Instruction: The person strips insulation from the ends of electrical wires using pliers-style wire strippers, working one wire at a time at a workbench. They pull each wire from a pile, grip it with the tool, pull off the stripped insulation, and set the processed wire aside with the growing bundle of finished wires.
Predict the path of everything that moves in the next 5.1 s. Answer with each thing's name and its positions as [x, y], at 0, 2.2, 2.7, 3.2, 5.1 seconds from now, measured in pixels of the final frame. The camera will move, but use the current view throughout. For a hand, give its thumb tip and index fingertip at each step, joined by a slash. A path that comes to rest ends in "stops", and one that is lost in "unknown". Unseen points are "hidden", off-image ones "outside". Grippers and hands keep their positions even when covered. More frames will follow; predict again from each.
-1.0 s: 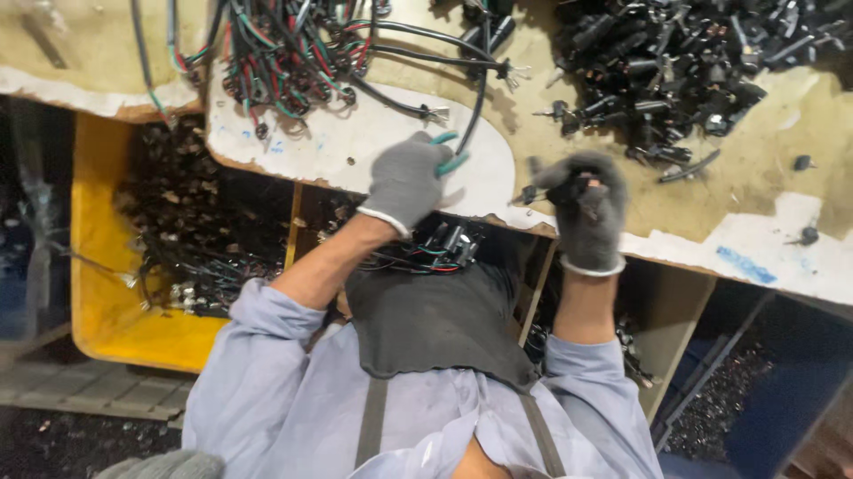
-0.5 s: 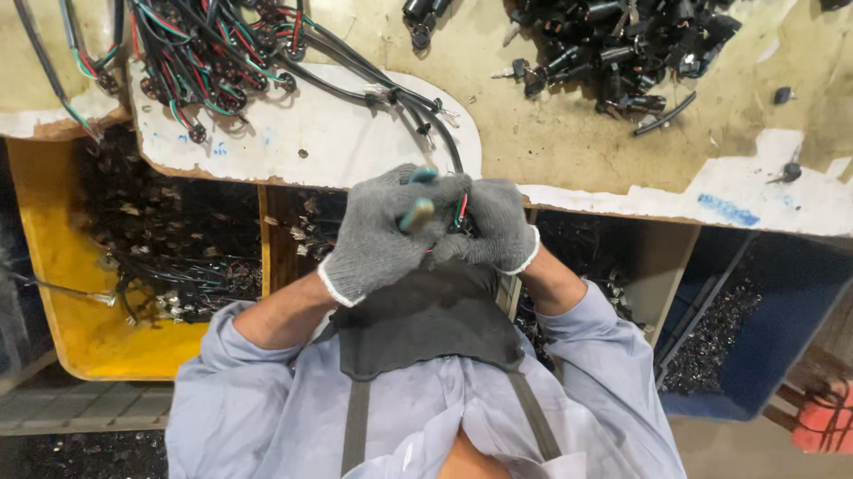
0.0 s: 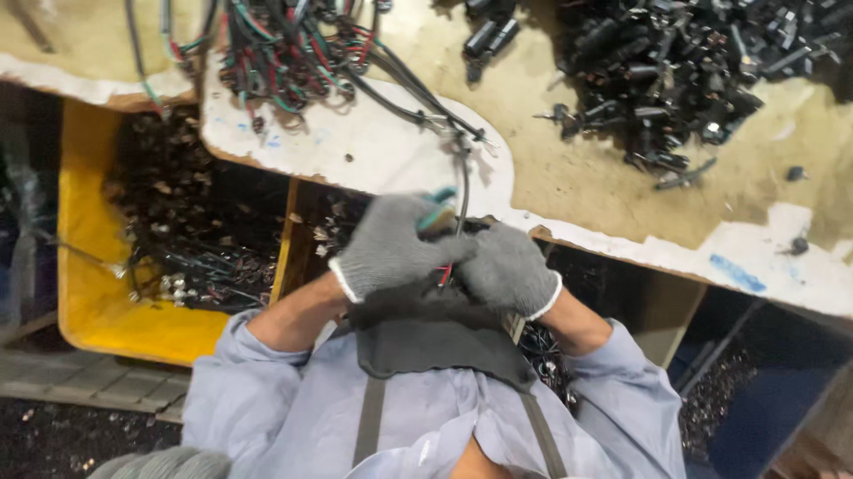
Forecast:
teal-handled pliers: [437, 213] hidden hidden [439, 62] [359, 39]
bundle of black cables: hidden hidden [420, 46] [394, 25] [394, 25]

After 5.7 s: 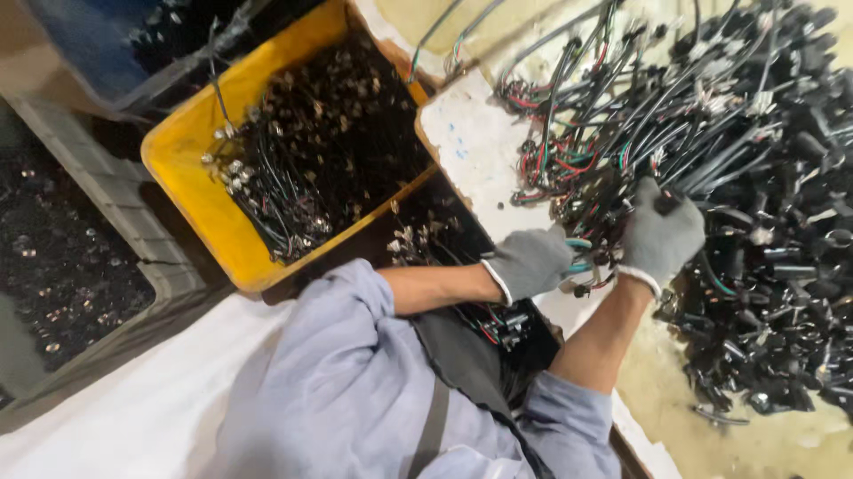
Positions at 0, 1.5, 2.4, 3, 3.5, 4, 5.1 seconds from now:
teal-handled pliers: [576, 257] [560, 301] [480, 300] [505, 198] [538, 262] [546, 253] [450, 353]
black cable with red and green leads: hidden [612, 288] [560, 275] [470, 310] hidden hidden hidden
black cylindrical switch housing: [665, 202] [552, 348] hidden hidden hidden hidden hidden
black cable with red and green leads: hidden hidden hidden hidden hidden [586, 224] [524, 273]
left hand: [580, 266]/[554, 255] [565, 337]/[587, 324] [498, 363]/[514, 339] [516, 215]/[510, 204] [535, 288]/[534, 265] [547, 284]/[560, 263] [486, 414]/[508, 413]
right hand: [653, 172]/[661, 185] [514, 351]/[554, 310] [482, 349]/[502, 333] [512, 349]/[531, 344] [688, 339]/[727, 347] [680, 354]/[697, 348] [480, 352]/[494, 337]

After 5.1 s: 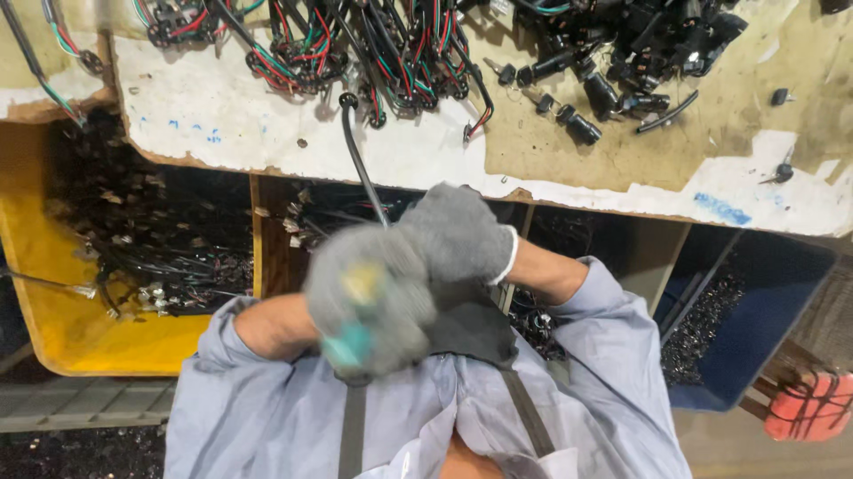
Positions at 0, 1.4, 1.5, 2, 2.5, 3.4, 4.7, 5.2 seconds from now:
teal-handled pliers: [355, 314] [404, 154] [397, 147] [362, 132] [394, 182] [348, 68] [392, 161] [347, 152]
black cable with red and green leads: hidden [427, 96] [421, 98] [430, 89] [458, 119] hidden hidden hidden
black cylindrical switch housing: hidden [498, 198] [455, 219] [444, 207] [448, 211] hidden hidden hidden
black cylindrical switch housing: hidden hidden hidden hidden hidden hidden [546, 158] [486, 217]
left hand: [428, 328]/[449, 305] [394, 159]/[401, 153] [397, 161]/[406, 153] [398, 172]/[397, 155] [426, 209]/[433, 187] [385, 99]/[349, 40] [400, 170]/[397, 157] [392, 170]/[391, 146]
right hand: [405, 266]/[405, 243] [488, 201]/[477, 194] [453, 212]/[451, 208] [419, 214]/[443, 191] [416, 243]/[414, 191] [477, 227]/[468, 219] [513, 149]/[547, 137] [477, 212]/[478, 209]

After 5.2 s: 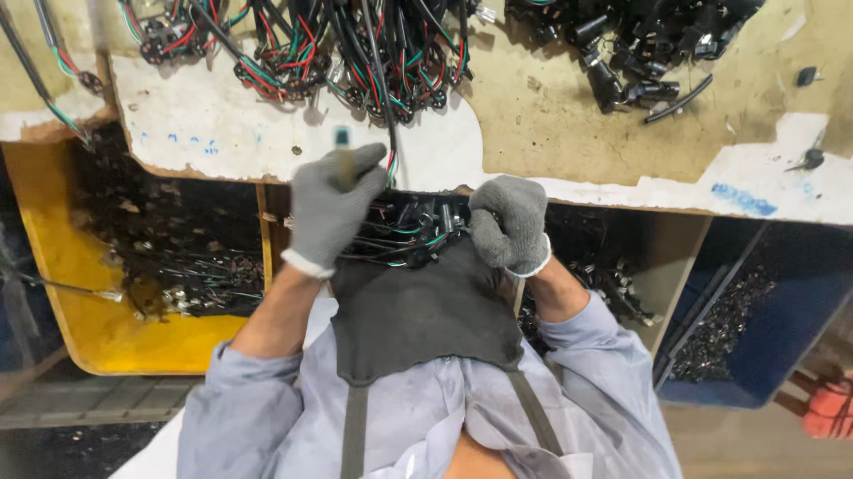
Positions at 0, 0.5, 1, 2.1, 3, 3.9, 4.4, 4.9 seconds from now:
teal-handled pliers: [344, 157] [389, 215] [438, 364] [467, 38] [409, 166] [421, 206] [422, 186] [412, 192]
black cable with red and green leads: [382, 93] [434, 136] [342, 210] hidden hidden hidden hidden hidden
black cylindrical switch housing: [488, 217] [451, 227] hidden hidden hidden hidden hidden hidden
black cable with red and green leads: hidden hidden hidden hidden [480, 104] [466, 143] [485, 139] [457, 116]
black cylindrical switch housing: hidden hidden hidden [615, 123] [489, 199] [466, 237] [461, 232] [459, 219]
left hand: [390, 173]/[388, 148] [403, 229]/[402, 200] [462, 355]/[470, 330] [462, 58]/[441, 54] [409, 171]/[417, 154] [449, 229]/[457, 189] [445, 219]/[457, 182] [421, 210]/[429, 182]
right hand: [478, 212]/[479, 209] [420, 262]/[427, 204] [404, 295]/[393, 263] [644, 115]/[633, 96] [460, 193]/[478, 188] [440, 267]/[462, 210] [431, 261]/[439, 211] [431, 256]/[453, 216]

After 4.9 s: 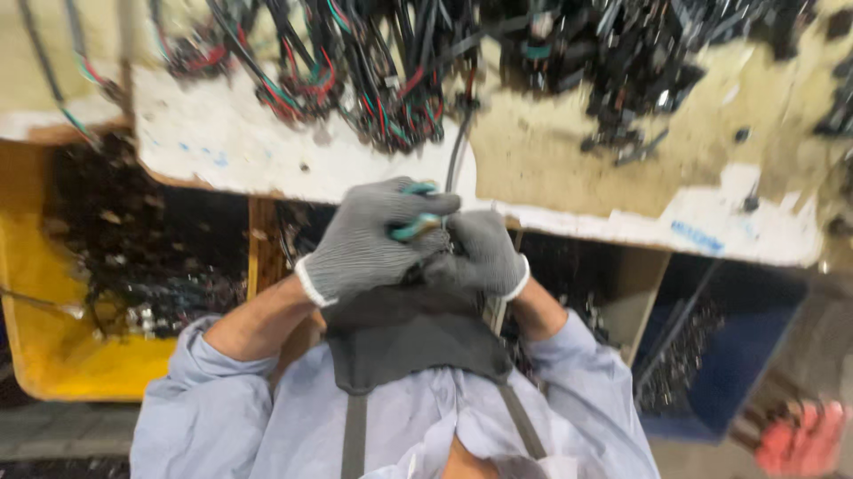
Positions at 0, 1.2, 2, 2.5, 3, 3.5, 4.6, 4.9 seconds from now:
teal-handled pliers: [418, 213] [389, 72] [380, 157] [406, 146] [407, 171] [389, 165] [436, 366] [370, 219]
black cable with red and green leads: [458, 149] [380, 288] hidden hidden hidden hidden hidden hidden
black cable with red and green leads: hidden hidden [418, 57] [438, 72] [436, 97] [421, 96] [400, 200] [445, 183]
black cylindrical switch housing: hidden hidden [607, 82] [474, 193] [468, 226] [456, 219] [454, 243] [454, 249]
left hand: [426, 229]/[434, 205] [431, 86]/[408, 88] [396, 178]/[401, 158] [412, 173]/[403, 153] [414, 178]/[409, 164] [402, 176]/[404, 161] [466, 365]/[469, 347] [429, 237]/[419, 226]
right hand: [427, 275]/[447, 239] [509, 168]/[526, 147] [582, 75]/[602, 55] [448, 184]/[467, 169] [460, 221]/[461, 223] [431, 218]/[447, 208] [412, 278]/[415, 256] [422, 281]/[441, 238]

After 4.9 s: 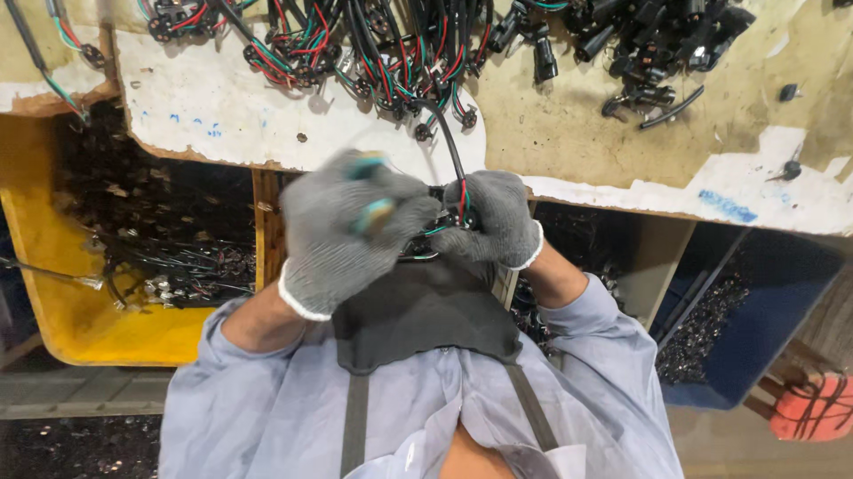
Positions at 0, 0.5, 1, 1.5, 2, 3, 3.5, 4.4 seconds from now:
teal-handled pliers: [369, 190] [422, 184] [300, 221] [415, 190] [409, 199] [229, 214] [450, 139] [369, 130]
black cable with red and green leads: [452, 149] [442, 147] [434, 163] [445, 137] [422, 145] [431, 164] hidden hidden
black cylindrical switch housing: [462, 221] [461, 229] [434, 238] [448, 209] [449, 227] [436, 231] hidden hidden
left hand: [434, 209]/[423, 197] [443, 224]/[435, 210] [299, 200]/[308, 186] [434, 228]/[426, 208] [430, 237]/[428, 210] [353, 253]/[357, 230] [472, 181]/[451, 156] [417, 162]/[419, 131]
right hand: [429, 255]/[449, 210] [430, 260]/[441, 209] [412, 256]/[437, 223] [414, 240]/[419, 220] [422, 248]/[447, 210] [414, 248]/[432, 219] [415, 279]/[406, 242] [505, 169]/[500, 152]

